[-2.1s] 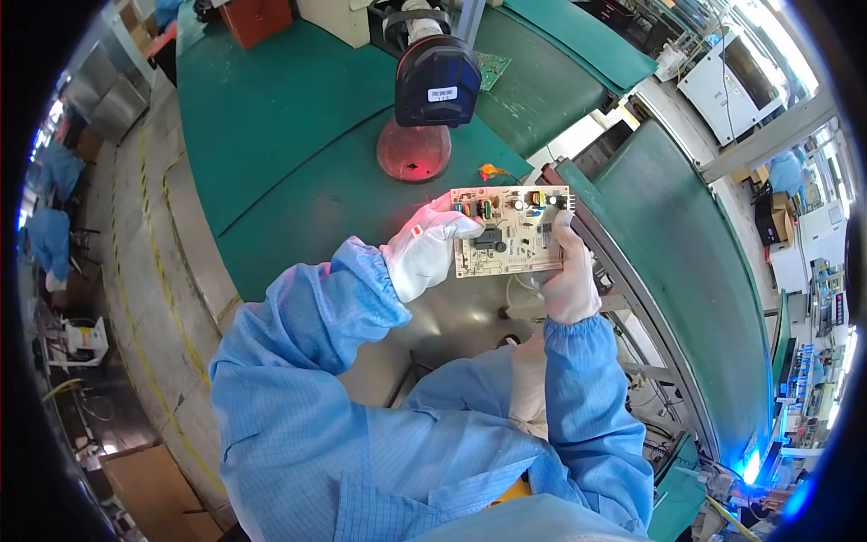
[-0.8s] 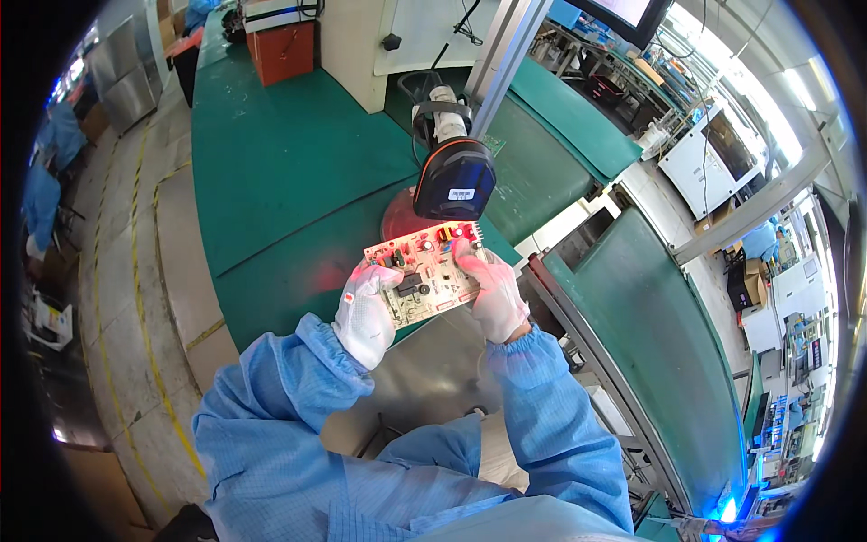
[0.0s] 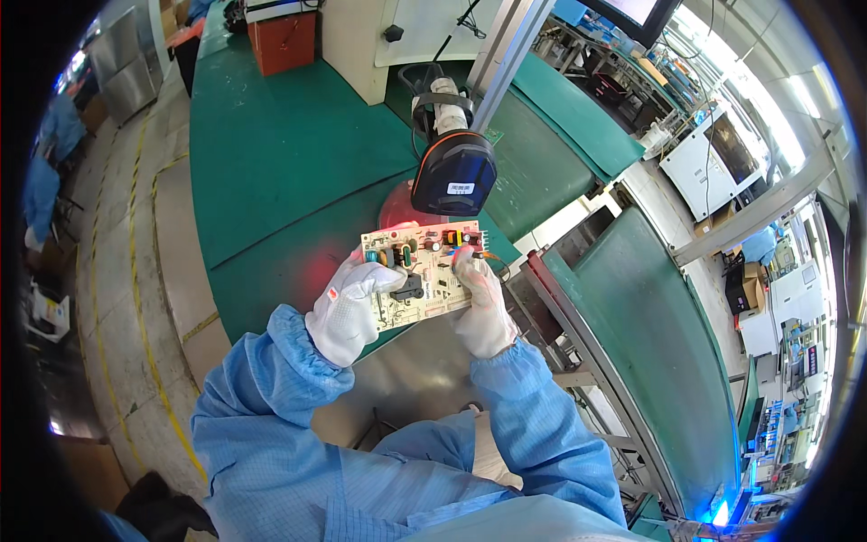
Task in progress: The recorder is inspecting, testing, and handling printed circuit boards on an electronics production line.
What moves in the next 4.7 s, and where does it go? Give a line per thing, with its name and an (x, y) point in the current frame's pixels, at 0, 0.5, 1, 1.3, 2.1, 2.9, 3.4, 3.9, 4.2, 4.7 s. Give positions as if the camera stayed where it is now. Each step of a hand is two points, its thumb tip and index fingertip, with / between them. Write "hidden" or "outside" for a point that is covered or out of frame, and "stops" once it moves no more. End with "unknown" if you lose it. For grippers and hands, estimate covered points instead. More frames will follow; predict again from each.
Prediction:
beige circuit board with green underside: (424, 274) (429, 270) (401, 261) (405, 255) (419, 252) (447, 356) (428, 331) (433, 317) (634, 427) (701, 443)
left hand: (385, 269)/(402, 263) (397, 271)/(414, 257) (361, 262)/(370, 268) (371, 256)/(391, 232) (381, 236)/(403, 230) (414, 350)/(447, 321) (396, 304)/(418, 282) (407, 306)/(423, 284) (594, 413)/(606, 406) (672, 435)/(689, 412)
right hand: (459, 268)/(451, 269) (461, 275)/(453, 257) (442, 240)/(426, 243) (434, 252)/(430, 245) (525, 249)/(477, 238) (520, 298)/(490, 298) (534, 432)/(508, 437) outside (667, 541)/(658, 541) (701, 499)/(709, 505)

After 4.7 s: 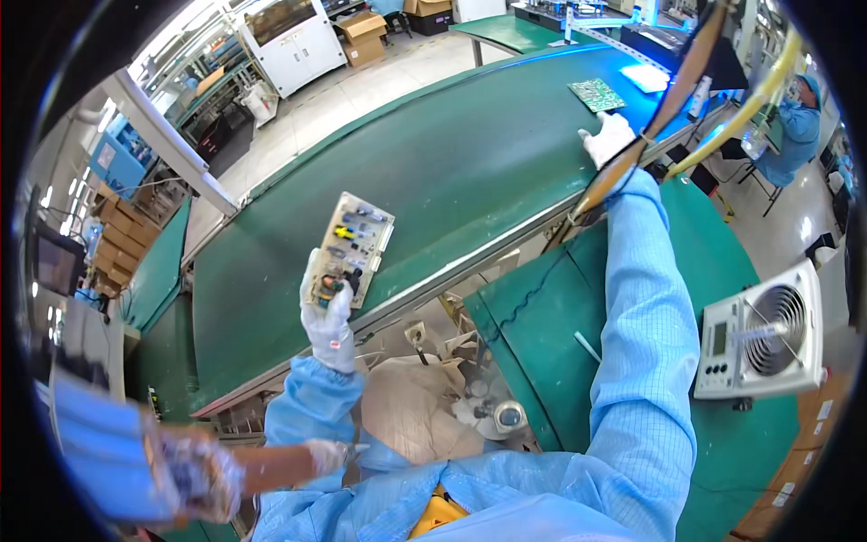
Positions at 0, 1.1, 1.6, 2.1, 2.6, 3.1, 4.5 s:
beige circuit board with green underside: (351, 251) (339, 251) (553, 338) (535, 335) (535, 335) (535, 335) hidden
beige circuit board with green underside: (596, 95) (602, 118) (692, 229) (472, 388) (241, 465) (199, 501) (189, 499)
left hand: (351, 287)/(327, 255) (330, 278)/(314, 250) (544, 316)/(563, 297) (448, 378)/(444, 335) (234, 496)/(240, 467) (201, 502)/(201, 486) (194, 508)/(195, 495)
right hand: (593, 133)/(611, 116) (626, 131)/(630, 135) (731, 288)/(728, 261) (554, 430)/(557, 426) (298, 500)/(286, 494) (202, 471)/(203, 472) (176, 452)/(191, 456)

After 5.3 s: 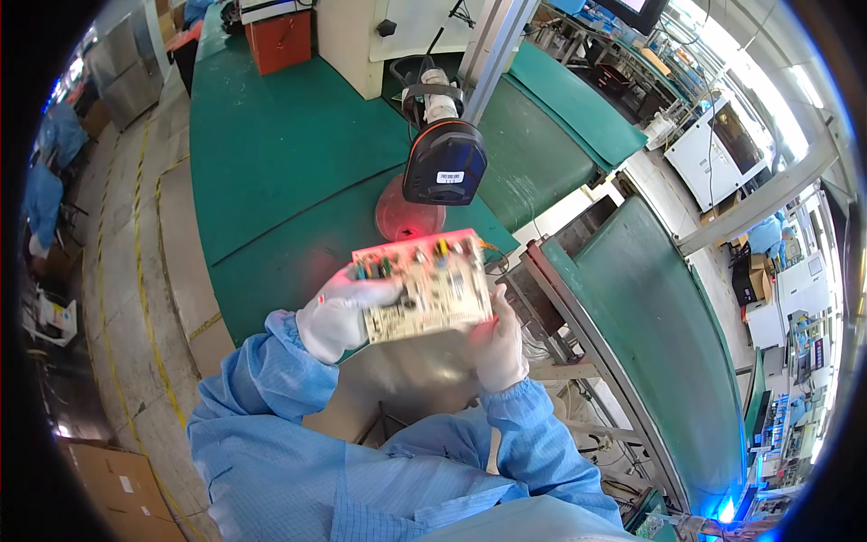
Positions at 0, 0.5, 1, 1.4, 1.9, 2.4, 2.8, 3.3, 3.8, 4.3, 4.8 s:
beige circuit board with green underside: (423, 286) (438, 343) (437, 342) (437, 343) (439, 345) (437, 334) stops
left hand: (396, 287)/(418, 259) (410, 348)/(428, 312) (410, 346)/(428, 311) (408, 345)/(430, 313) (411, 344)/(431, 313) (411, 333)/(439, 305) (407, 336)/(434, 301) stops
right hand: (502, 294)/(475, 287) (482, 327)/(468, 330) (468, 337)/(460, 332) (468, 341)/(460, 332) (467, 349)/(459, 341) (459, 354)/(456, 341) (460, 352)/(457, 341) (456, 354)/(457, 340) stops

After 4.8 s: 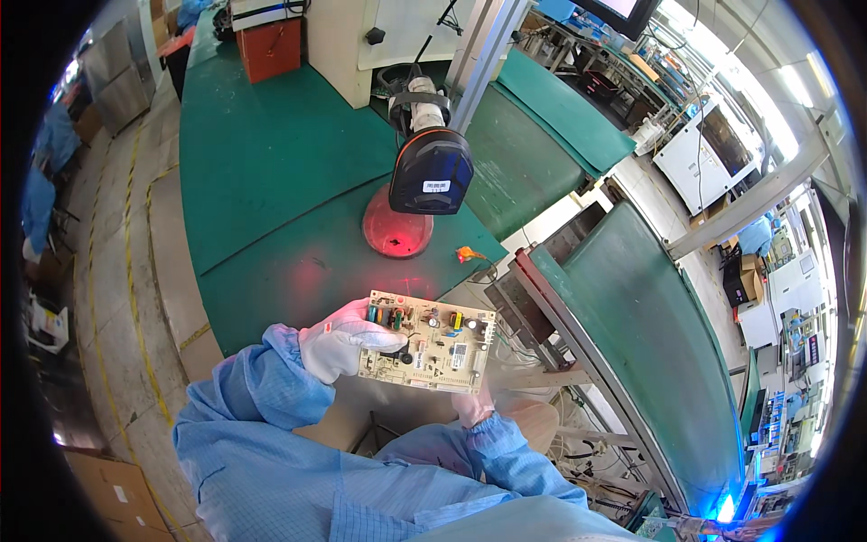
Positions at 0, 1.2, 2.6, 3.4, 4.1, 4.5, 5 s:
right hand: (442, 366)/(445, 347) (443, 367)/(441, 353) (438, 370)/(439, 354) (436, 368)/(434, 358) stops

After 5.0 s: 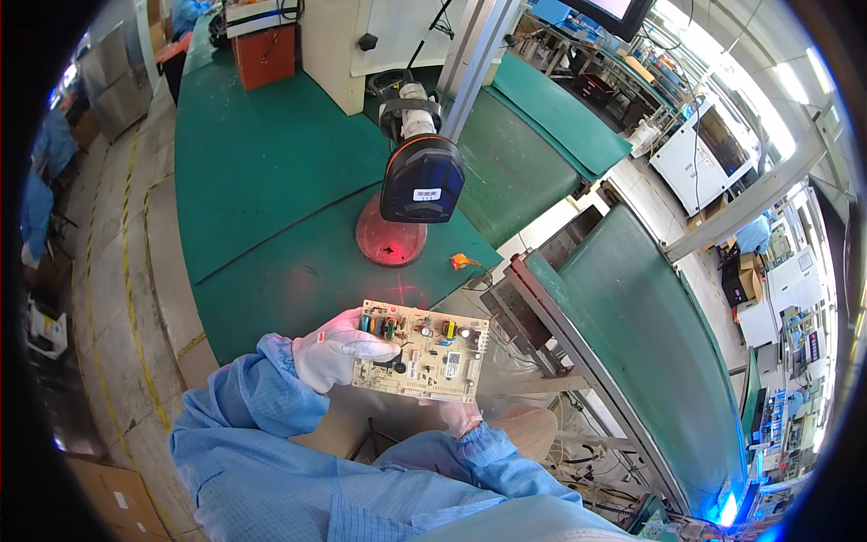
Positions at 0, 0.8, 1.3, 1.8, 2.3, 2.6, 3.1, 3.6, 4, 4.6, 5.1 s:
beige circuit board with green underside: (421, 351) (420, 357) (421, 341) (415, 336) (389, 328) (409, 347) (466, 418) (521, 444) (516, 395) (489, 378) (493, 336)
left hand: (392, 352)/(419, 323) (388, 352)/(416, 328) (397, 333)/(421, 314) (394, 341)/(412, 310) (350, 345)/(372, 321) (354, 339)/(384, 303) (451, 417)/(468, 399) (481, 450)/(498, 446) (491, 402)/(505, 381) (472, 379)/(494, 373) (462, 335)/(491, 339)
right hand: (431, 380)/(430, 365) (427, 379)/(428, 367) (459, 363)/(446, 357) (500, 322)/(453, 322) (435, 352)/(429, 341) (468, 375)/(438, 380) (492, 453)/(478, 443) (549, 478)/(543, 470) (576, 438)/(557, 412) (521, 390)/(529, 366) (565, 352)/(567, 337)

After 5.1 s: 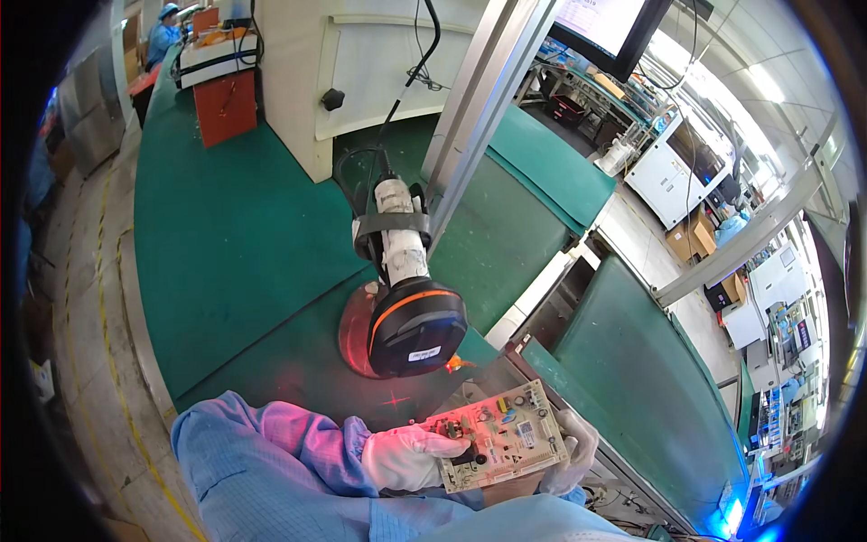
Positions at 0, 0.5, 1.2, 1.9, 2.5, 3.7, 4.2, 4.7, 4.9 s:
left hand: (465, 443)/(493, 435) (460, 433)/(496, 444) (456, 440)/(485, 444) (455, 447)/(479, 445) (459, 449)/(479, 448) (458, 450)/(479, 441) (466, 456)/(495, 443) (465, 450)/(485, 428) (461, 458)/(490, 430)
right hand: (567, 436)/(567, 418) (554, 403)/(588, 376) (539, 379)/(582, 356) (537, 385)/(582, 364) (533, 388)/(579, 367) (529, 391)/(578, 368) (530, 389)/(577, 368) (613, 459)/(643, 445) (629, 522)/(650, 510)

